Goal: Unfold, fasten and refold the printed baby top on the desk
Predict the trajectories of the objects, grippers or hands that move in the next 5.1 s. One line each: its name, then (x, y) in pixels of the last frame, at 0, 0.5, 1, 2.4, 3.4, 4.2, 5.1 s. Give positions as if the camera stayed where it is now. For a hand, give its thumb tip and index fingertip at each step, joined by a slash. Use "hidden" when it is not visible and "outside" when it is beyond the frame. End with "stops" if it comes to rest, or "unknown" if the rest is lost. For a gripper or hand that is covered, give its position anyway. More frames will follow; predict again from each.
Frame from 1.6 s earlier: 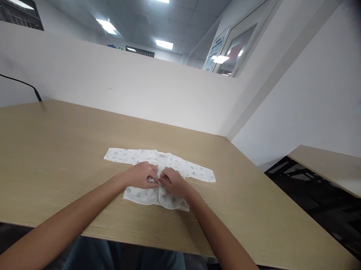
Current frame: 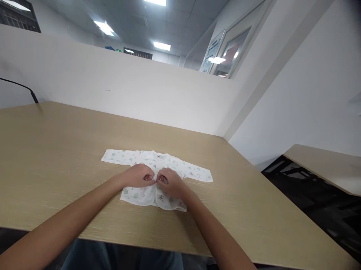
left hand: (154, 181)/(144, 181) (159, 176)/(147, 182) (158, 171)/(148, 184) stops
right hand: (160, 180)/(163, 182) (160, 171)/(164, 180) stops

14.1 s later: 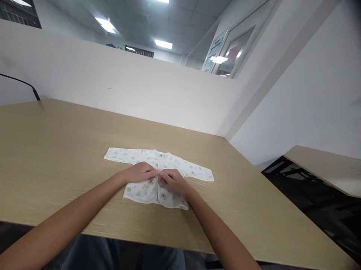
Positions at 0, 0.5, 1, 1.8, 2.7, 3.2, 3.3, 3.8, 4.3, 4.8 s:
white printed baby top: (159, 175) (158, 175) (157, 174) (156, 173) (160, 167) (161, 151) (160, 156) (158, 181) (157, 188) (159, 171)
left hand: (160, 172)/(150, 182) (160, 172)/(150, 182) (146, 159)/(147, 153) (124, 150)/(125, 148) (118, 141)/(118, 144) (106, 122)/(107, 122) (109, 125)/(110, 126) (104, 152)/(103, 159) (133, 167)/(139, 167) (142, 158)/(145, 154)
right hand: (160, 173)/(160, 184) (160, 173)/(160, 183) (173, 167)/(173, 158) (190, 162)/(190, 160) (207, 154)/(205, 154) (226, 148)/(224, 146) (221, 151)/(219, 149) (226, 178)/(220, 182) (185, 177)/(176, 172) (177, 167)/(177, 159)

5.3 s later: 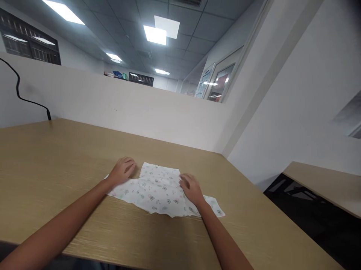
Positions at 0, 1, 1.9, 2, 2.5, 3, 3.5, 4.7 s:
left hand: (135, 165)/(137, 168) (108, 183)/(109, 177) (118, 176)/(125, 168) (129, 172)/(133, 164) (143, 184)/(147, 178) (143, 185)/(146, 184) (144, 185)/(147, 183) (146, 172)/(146, 171)
right hand: (182, 181)/(180, 177) (212, 202)/(217, 202) (186, 179)/(181, 183) (186, 178)/(182, 182) (181, 182)/(179, 187) (180, 183)/(177, 188) (179, 186)/(177, 191) (178, 178)/(176, 175)

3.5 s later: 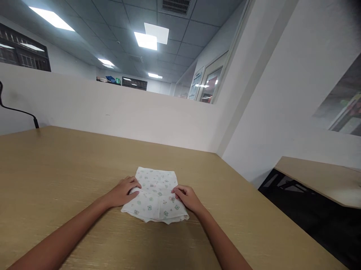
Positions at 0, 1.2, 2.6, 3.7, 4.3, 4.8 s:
white printed baby top: (156, 194) (157, 192) (154, 209) (157, 187) (155, 190) (154, 190)
left hand: (139, 191)/(142, 189) (141, 177)/(141, 176) (130, 177)/(131, 186) (137, 188)/(140, 188) (143, 194)/(138, 196) (143, 194)/(137, 196)
right hand: (175, 189)/(173, 195) (174, 181)/(172, 178) (193, 176)/(191, 187) (175, 194)/(176, 193) (166, 194)/(171, 200) (167, 193)/(167, 197)

